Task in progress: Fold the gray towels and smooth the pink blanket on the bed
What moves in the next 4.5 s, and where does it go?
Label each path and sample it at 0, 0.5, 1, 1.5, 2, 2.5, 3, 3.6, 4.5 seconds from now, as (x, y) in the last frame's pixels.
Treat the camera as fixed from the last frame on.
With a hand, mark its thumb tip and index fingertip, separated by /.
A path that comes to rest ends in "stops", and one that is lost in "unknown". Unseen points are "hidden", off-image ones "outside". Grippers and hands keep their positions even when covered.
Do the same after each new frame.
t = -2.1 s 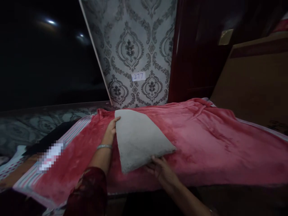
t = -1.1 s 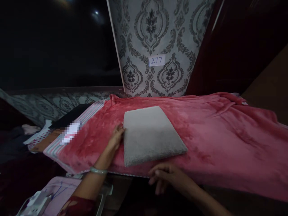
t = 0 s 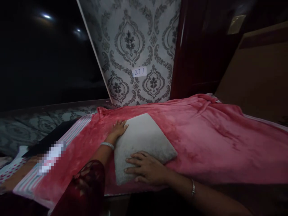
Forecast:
left hand: (128, 125)/(126, 121) (162, 139)/(164, 132) (151, 120)/(150, 116) (148, 124)/(147, 118) (117, 157)/(114, 148) unknown
right hand: (133, 185)/(125, 173) (144, 183)/(134, 165) unknown

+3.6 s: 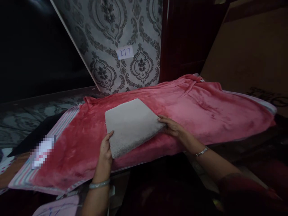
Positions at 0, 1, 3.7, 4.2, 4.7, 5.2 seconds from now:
folded gray towel: (132, 126) (133, 126) hidden (198, 103) hidden hidden
right hand: (157, 120)/(155, 117) (150, 115)/(147, 113) unknown

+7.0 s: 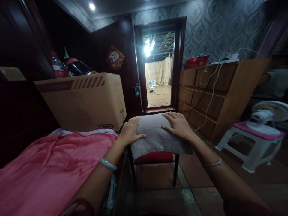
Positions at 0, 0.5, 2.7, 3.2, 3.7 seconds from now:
left hand: (145, 135)/(141, 117) (110, 162)/(110, 145) unknown

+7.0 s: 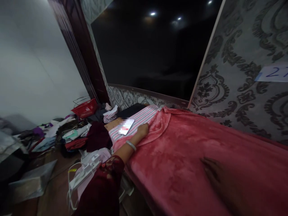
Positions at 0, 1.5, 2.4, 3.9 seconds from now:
pink fleece blanket: (216, 165) (219, 174) stops
smartphone with lit screen: (126, 127) (125, 128) (126, 127) (128, 119)
left hand: (147, 128)/(147, 127) (129, 137)/(128, 139) (125, 134)/(120, 127) (134, 130)/(134, 131)

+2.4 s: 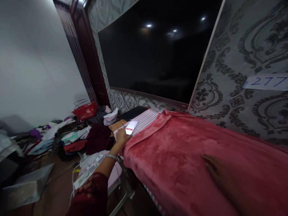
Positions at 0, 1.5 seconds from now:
smartphone with lit screen: (131, 127) (133, 120)
left hand: (131, 134)/(126, 127) (139, 130)/(139, 131)

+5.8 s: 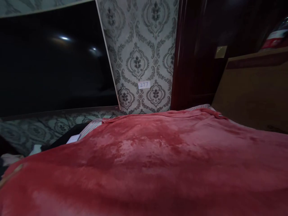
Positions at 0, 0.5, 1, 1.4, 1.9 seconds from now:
pink fleece blanket: hidden hidden (159, 150) (159, 150) (151, 145)

